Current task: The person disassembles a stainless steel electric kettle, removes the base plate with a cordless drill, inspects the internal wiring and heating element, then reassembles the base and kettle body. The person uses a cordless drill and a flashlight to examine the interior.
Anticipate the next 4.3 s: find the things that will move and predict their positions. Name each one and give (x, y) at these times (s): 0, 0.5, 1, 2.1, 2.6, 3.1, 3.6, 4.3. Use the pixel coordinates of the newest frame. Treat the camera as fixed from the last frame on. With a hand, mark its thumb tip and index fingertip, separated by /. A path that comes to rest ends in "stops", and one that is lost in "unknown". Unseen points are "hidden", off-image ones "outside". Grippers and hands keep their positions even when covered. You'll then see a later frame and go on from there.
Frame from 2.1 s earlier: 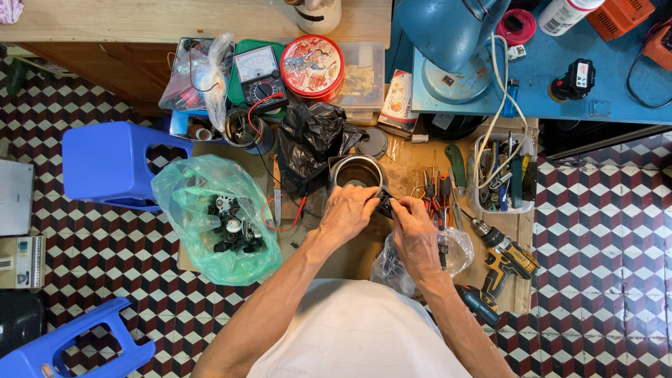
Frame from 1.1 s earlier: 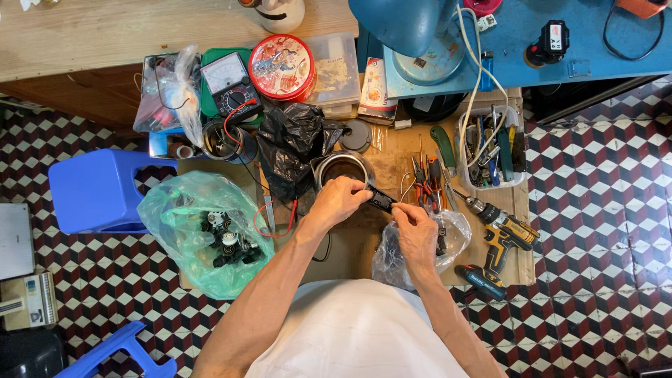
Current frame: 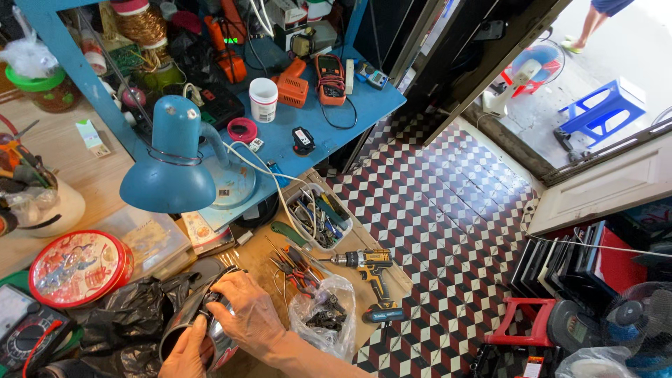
stainless steel electric kettle: (202, 323) (200, 312) (203, 291) (211, 292) (213, 288) (214, 285) (213, 285) (186, 309)
left hand: (202, 309)/(211, 304) (206, 288)/(215, 291) (213, 278)/(222, 288) (220, 278)/(232, 288) (229, 273)/(239, 276) (232, 271)/(242, 274) (231, 271)/(240, 277) (197, 294)/(202, 303)
right hand: (211, 308)/(214, 292) (214, 287)/(218, 275) (216, 267)/(222, 252) (230, 260)/(238, 250) (233, 259)/(241, 246) (234, 259)/(243, 241) (233, 260)/(239, 246) (228, 283)/(214, 276)

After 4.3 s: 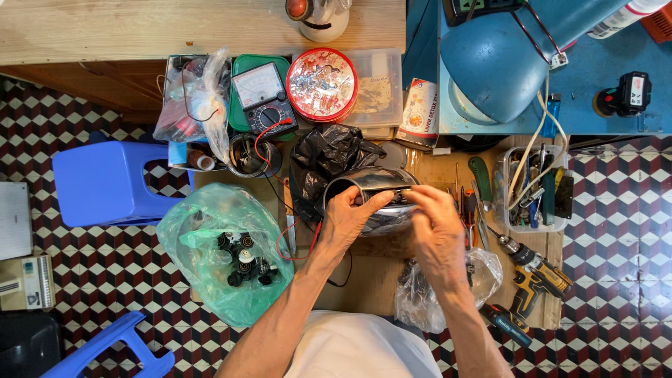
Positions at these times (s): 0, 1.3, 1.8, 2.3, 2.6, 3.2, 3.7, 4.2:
stainless steel electric kettle: (370, 201) (369, 202) (360, 214) (356, 212) (361, 216) (364, 221) (362, 216) (381, 217)
left hand: (386, 196)/(380, 201) (357, 195)/(352, 208) (391, 213)/(376, 225) (403, 210)/(384, 222) (409, 214)/(386, 226) (401, 208)/(374, 223) (372, 208)/(357, 226) (350, 200)/(336, 189)
right hand: (419, 211)/(411, 193) (399, 201)/(393, 188) (411, 214)/(404, 201) (419, 207)/(412, 194) (417, 212)/(410, 197) (412, 209)/(407, 193) (548, 88)/(563, 76) (542, 72)/(555, 73)

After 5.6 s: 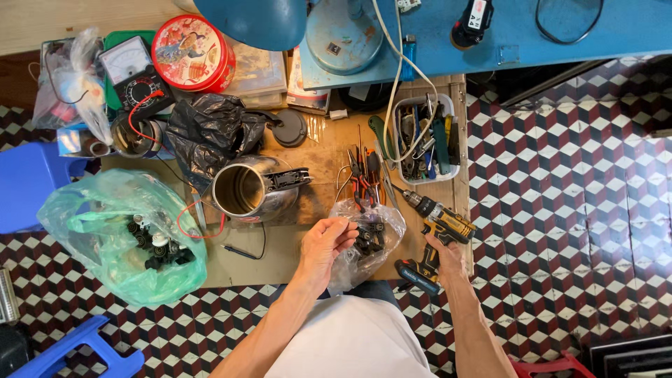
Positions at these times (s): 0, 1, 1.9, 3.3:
yellow and black cordless drill: (441, 227) (490, 232) (451, 221) (412, 193)
left hand: (341, 220)/(345, 221) (337, 171)/(349, 177) (333, 182)/(339, 168) (328, 191)/(333, 180)
right hand: (426, 231)/(428, 230) (456, 251)/(457, 232) (430, 247)/(432, 228) (401, 223)/(408, 207)

